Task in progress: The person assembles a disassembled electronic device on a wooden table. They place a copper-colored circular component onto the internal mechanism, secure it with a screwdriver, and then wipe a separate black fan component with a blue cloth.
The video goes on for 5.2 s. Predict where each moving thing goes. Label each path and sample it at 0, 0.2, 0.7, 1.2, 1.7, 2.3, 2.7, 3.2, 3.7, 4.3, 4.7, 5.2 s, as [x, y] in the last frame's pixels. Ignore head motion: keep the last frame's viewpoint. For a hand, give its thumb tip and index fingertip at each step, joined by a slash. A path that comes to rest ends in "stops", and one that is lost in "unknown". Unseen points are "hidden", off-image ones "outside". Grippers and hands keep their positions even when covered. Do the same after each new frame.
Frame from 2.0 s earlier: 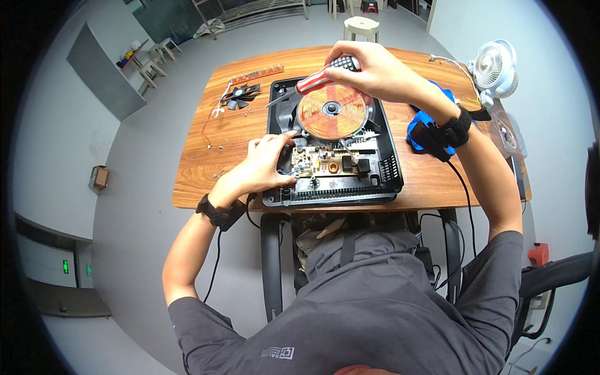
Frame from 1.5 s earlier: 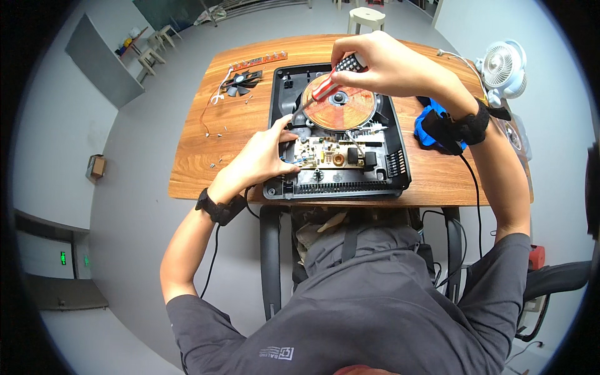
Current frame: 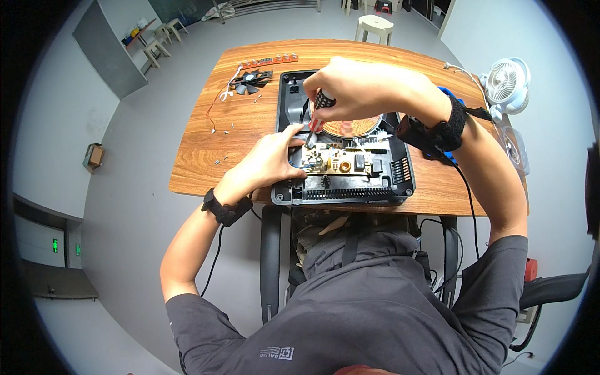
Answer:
red and white handled screwdriver: [319, 117] [317, 118] [308, 120] [307, 120] [305, 120] [304, 122] [305, 122] [308, 125] [308, 119] [308, 122] [309, 117] [305, 116]
left hand: [303, 174]/[303, 124] [304, 175]/[303, 125] [303, 174]/[300, 128] [302, 176]/[298, 131] [301, 175]/[299, 133] [301, 175]/[301, 139] stops
right hand: [317, 115]/[322, 101] [317, 116]/[320, 101] [304, 115]/[313, 99] [302, 105]/[305, 84] [288, 101]/[311, 92] [292, 108]/[303, 96] [293, 109]/[293, 94] [301, 107]/[289, 82] [290, 96]/[304, 93] [295, 105]/[306, 91] [290, 100]/[310, 94] [300, 106]/[304, 95]

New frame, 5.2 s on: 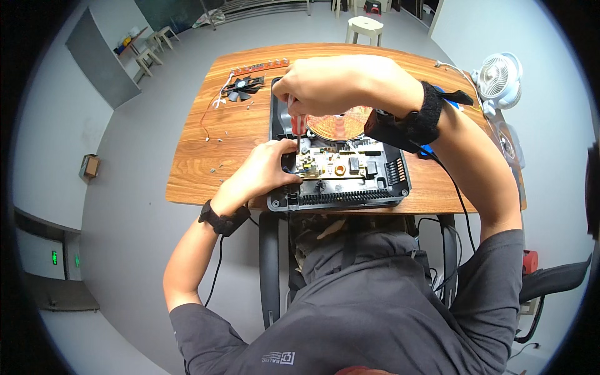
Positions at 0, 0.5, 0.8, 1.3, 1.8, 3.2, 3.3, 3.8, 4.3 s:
red and white handled screwdriver: [298, 121] [299, 124] [300, 130] [298, 129] [304, 132] [300, 112] [307, 123] [403, 114] [410, 141]
left hand: [296, 180]/[296, 147] [298, 180]/[297, 148] [296, 180]/[295, 149] [297, 181]/[296, 148] [297, 180]/[297, 149] [269, 133]/[268, 126] [267, 131]/[266, 124] [276, 129]/[280, 105] [270, 147]/[268, 141]
right hand: [293, 112]/[297, 101] [294, 121]/[292, 105] [289, 122]/[306, 107] [293, 125]/[300, 107] [299, 126]/[313, 112] [312, 118]/[319, 102] [324, 133]/[329, 117] [402, 133]/[417, 132] [405, 146]/[419, 153]

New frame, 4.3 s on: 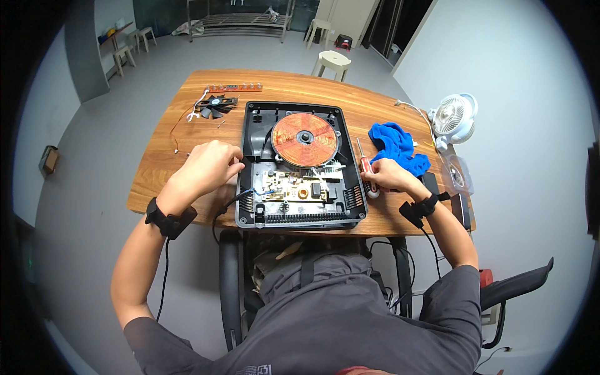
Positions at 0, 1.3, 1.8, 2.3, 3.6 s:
left hand: [240, 166]/[238, 161] [271, 149]/[266, 129] [269, 145]/[260, 134] [267, 132]/[262, 138] [274, 143]/[265, 135]
right hand: [361, 175]/[374, 183] [313, 143]/[325, 127] [314, 140]/[326, 126] [312, 140]/[327, 134] [313, 143]/[322, 134]

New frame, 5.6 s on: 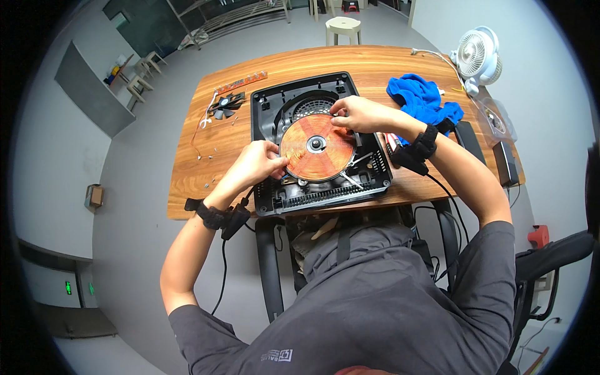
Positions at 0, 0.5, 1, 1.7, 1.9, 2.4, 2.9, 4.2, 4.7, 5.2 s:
red and white handled screwdriver: [390, 142] [390, 142] [390, 142] [390, 142] [390, 142] [387, 137] [387, 134] [320, 84] [313, 104] [310, 116]
left hand: [286, 159]/[281, 157] [284, 162]/[277, 161] [281, 166]/[273, 165] [281, 161]/[273, 161] [273, 146]/[267, 150] [219, 142]/[217, 142] [208, 157]/[207, 152] [227, 135]/[223, 135] [259, 136]/[259, 129] [270, 143]/[267, 135]
right hand: [332, 121]/[332, 116] [356, 119]/[342, 112] [349, 127]/[339, 121] [345, 118]/[338, 113] [361, 100]/[367, 97] [381, 132]/[396, 130] [381, 141]/[402, 140] [340, 87]/[344, 78] [335, 106]/[334, 89] [331, 117]/[329, 99]

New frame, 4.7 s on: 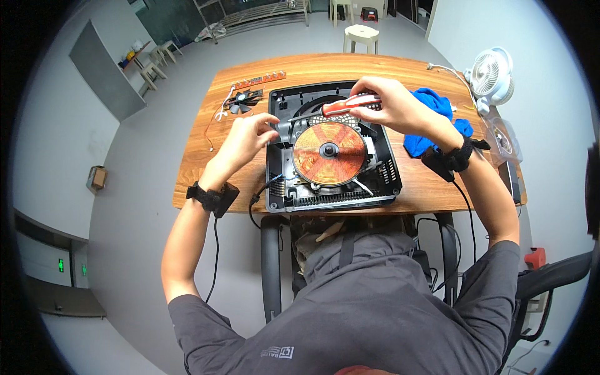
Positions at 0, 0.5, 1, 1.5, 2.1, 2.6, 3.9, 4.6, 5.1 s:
red and white handled screwdriver: [337, 108] [333, 119] [331, 121] [328, 123] [334, 123] [323, 137] [312, 148] [306, 151] [309, 158]
round copper induction coil: [329, 152] [329, 152] [329, 152] [329, 152] [329, 152] [330, 152] [330, 156] [331, 158] [332, 175]
small metal screw: hidden [286, 136] [288, 140] [296, 159] [305, 161] [307, 174] [308, 182] [309, 184] hidden
left hand: [275, 133]/[276, 127] [285, 142]/[283, 134] [287, 146]/[287, 137] [298, 165]/[296, 158] [301, 176]/[304, 146] [314, 192]/[316, 151] [315, 192]/[316, 155] [315, 192]/[316, 156] [314, 194]/[311, 167]
right hand: [354, 112]/[354, 96] [349, 122]/[348, 105] [345, 121]/[346, 102] [338, 119]/[333, 99] [344, 112]/[344, 95] [338, 125]/[337, 104] [318, 149]/[323, 119] [310, 158]/[308, 124] [315, 160]/[314, 130]

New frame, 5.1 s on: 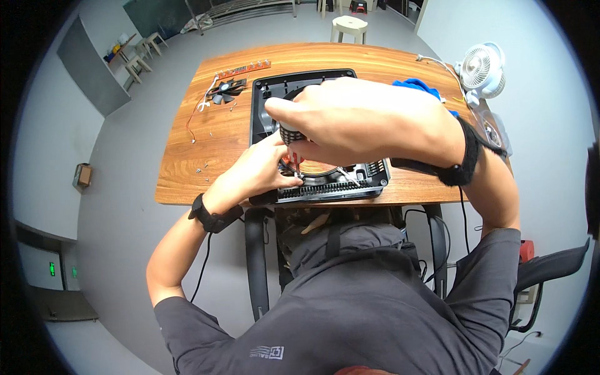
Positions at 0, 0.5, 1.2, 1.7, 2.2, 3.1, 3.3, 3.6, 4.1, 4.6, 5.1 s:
red and white handled screwdriver: [292, 145] [300, 171] [306, 168] [301, 167] [299, 156] [302, 148] [300, 158] stops
right hand: [299, 149]/[299, 117] [286, 140]/[306, 127] [289, 142]/[294, 129] [288, 139]/[290, 127] [300, 132]/[292, 120] [302, 150]/[291, 118] [305, 139]/[305, 125] [300, 144]/[308, 123] [296, 146]/[308, 123] [295, 149]/[308, 123] [300, 140]/[307, 123]

